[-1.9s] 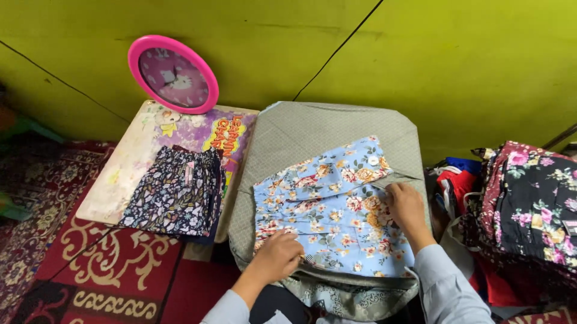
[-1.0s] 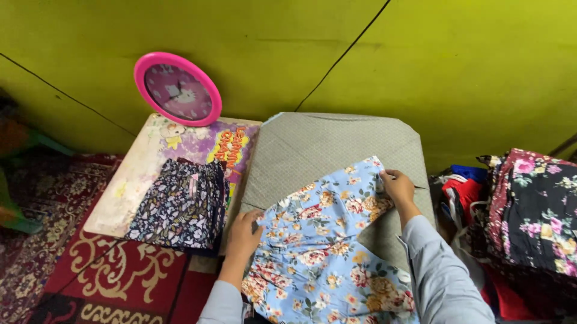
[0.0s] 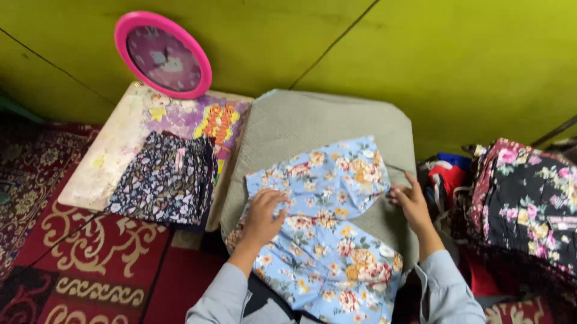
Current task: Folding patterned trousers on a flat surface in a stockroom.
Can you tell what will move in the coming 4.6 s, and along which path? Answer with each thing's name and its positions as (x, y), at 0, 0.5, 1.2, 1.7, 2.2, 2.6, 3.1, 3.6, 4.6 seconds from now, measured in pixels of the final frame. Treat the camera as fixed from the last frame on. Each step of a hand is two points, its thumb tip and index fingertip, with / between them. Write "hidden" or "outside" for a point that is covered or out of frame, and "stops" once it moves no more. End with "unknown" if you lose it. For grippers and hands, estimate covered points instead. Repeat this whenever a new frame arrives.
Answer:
light blue floral shorts: (320, 225) (318, 222) (319, 223) (320, 219) (320, 219) (323, 225) (319, 243) (350, 118) (309, 198)
left hand: (287, 210)/(288, 200) (304, 222)/(290, 193) (302, 227)/(291, 192) (297, 212)/(281, 174) (296, 212)/(281, 173) (279, 192)/(264, 165) (255, 203)/(257, 198) (244, 125)/(252, 109) (277, 238)/(278, 226)
right hand: (398, 191)/(410, 174) (376, 181)/(384, 155) (392, 196)/(395, 171) (354, 182)/(363, 162) (306, 184)/(305, 159) (366, 151)/(365, 150) (375, 247)/(370, 231) (453, 137)/(455, 114) (380, 240)/(381, 222)

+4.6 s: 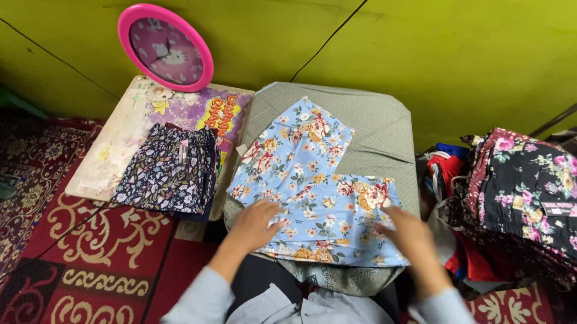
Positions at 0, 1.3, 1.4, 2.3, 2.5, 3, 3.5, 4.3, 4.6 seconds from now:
light blue floral shorts: (314, 187) (310, 184) (308, 186) (329, 210) (329, 210) (329, 210) (329, 210) (322, 222) (323, 225)
left hand: (282, 225)/(282, 214) (295, 219)/(299, 199) (284, 223)/(287, 212) (299, 211)/(289, 178) (298, 218)/(283, 181) (291, 220)/(284, 180) (301, 216)/(284, 180) (257, 201)/(258, 193) (257, 210)/(259, 202)
right hand: (382, 230)/(383, 212) (357, 162)/(355, 156) (347, 160)/(345, 152) (304, 203)/(307, 186) (303, 219)/(303, 187) (283, 223)/(284, 187) (356, 166)/(355, 149) (377, 221)/(378, 212) (379, 229)/(378, 205)

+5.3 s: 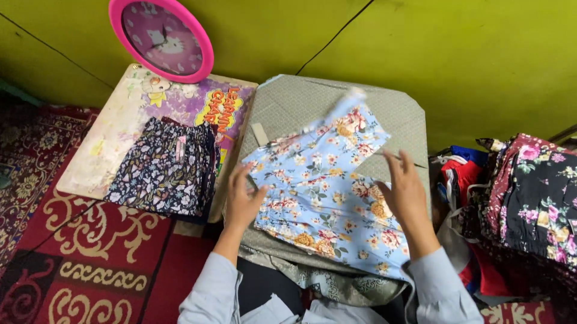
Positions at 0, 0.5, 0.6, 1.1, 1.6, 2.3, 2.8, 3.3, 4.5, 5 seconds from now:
light blue floral shorts: (325, 184) (328, 184) (331, 183) (351, 189) (367, 185) (332, 176) (331, 187) (330, 187) (326, 188) (315, 225)
left hand: (269, 186)/(251, 167) (264, 230)/(271, 222) (269, 225)/(273, 218) (335, 220)/(346, 219) (262, 150)/(256, 138) (274, 214)/(269, 201) (258, 241)/(267, 221) (304, 227)/(298, 200) (265, 250)/(270, 243) (272, 224)/(272, 217)
right hand: (378, 183)/(385, 150) (363, 272)/(373, 252) (344, 269)/(351, 245) (347, 243)/(352, 230) (369, 137)/(392, 116) (394, 247)/(411, 230) (428, 254)/(430, 228) (318, 252)/(328, 212) (359, 171)/(357, 162) (346, 223)/(351, 202)

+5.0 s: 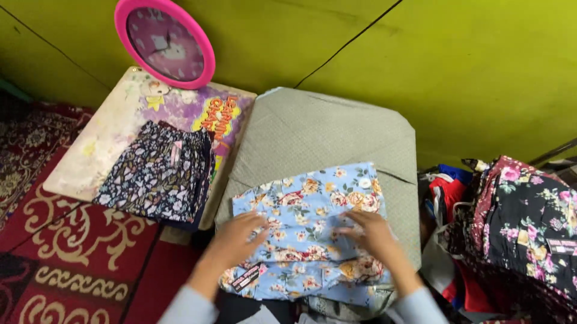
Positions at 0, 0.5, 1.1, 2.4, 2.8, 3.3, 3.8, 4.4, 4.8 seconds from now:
light blue floral shorts: (308, 236) (307, 235) (312, 238) (348, 156) (334, 193) (332, 201) stops
left hand: (266, 233)/(266, 226) (288, 222)/(279, 193) (288, 223)/(280, 196) (268, 188)/(277, 178) (262, 239)/(269, 235) (298, 234)/(296, 204) (303, 234)/(296, 206) (303, 235)/(296, 205) (301, 236)/(300, 210)
right hand: (339, 235)/(345, 214) (358, 208)/(374, 188) (352, 179)/(350, 159) (427, 226)/(426, 200) (427, 276)/(416, 266) (292, 254)/(302, 220) (370, 243)/(389, 219) (303, 250)/(318, 215) (367, 218)/(384, 199)

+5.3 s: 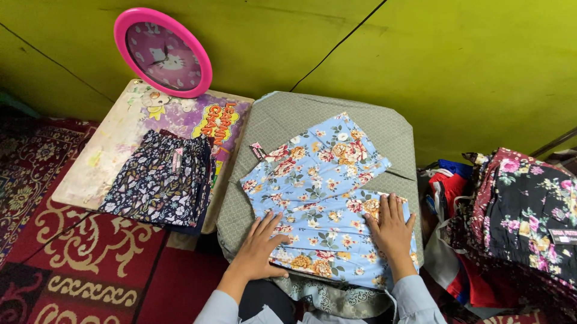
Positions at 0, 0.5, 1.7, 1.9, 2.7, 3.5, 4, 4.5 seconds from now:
light blue floral shorts: (326, 200) (326, 198) (302, 249) (302, 249) (298, 261) (344, 118) (331, 176) (325, 203)
left hand: (284, 276)/(288, 247) (282, 255)/(278, 258) (293, 231)/(287, 203) (290, 236)/(285, 205) (247, 206)/(250, 186) (237, 130)/(238, 112) (267, 224)/(275, 220) (264, 246)/(266, 239)
right hand: (366, 216)/(384, 196) (370, 203)/(370, 188) (330, 217)/(352, 197) (281, 246)/(287, 203) (317, 306)/(336, 280) (438, 149)/(457, 142) (409, 243)/(404, 238) (397, 254)/(405, 244)

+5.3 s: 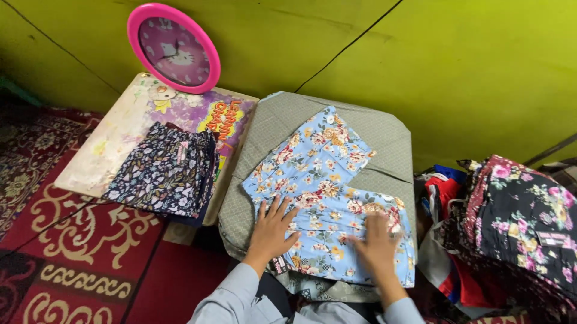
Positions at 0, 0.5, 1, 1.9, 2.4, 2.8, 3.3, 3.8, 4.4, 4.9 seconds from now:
light blue floral shorts: (328, 196) (328, 196) (324, 196) (324, 202) (323, 205) (324, 196) (304, 205) (333, 192) (341, 171) (330, 214)
left hand: (299, 233)/(296, 206) (297, 236)/(297, 209) (273, 220)/(281, 211) (281, 210)/(281, 208) (276, 215)/(277, 213) (275, 227)/(277, 223) (270, 253)/(270, 249) (236, 200)/(231, 194) (268, 171)/(280, 163) (258, 243)/(269, 238)
right hand: (348, 236)/(369, 214) (360, 211)/(374, 190) (376, 237)/(380, 223) (396, 236)/(398, 230) (410, 250)/(405, 242) (405, 175)/(398, 163) (330, 163)/(331, 163) (455, 193)/(446, 184) (428, 211)/(424, 206) (407, 264)/(398, 261)

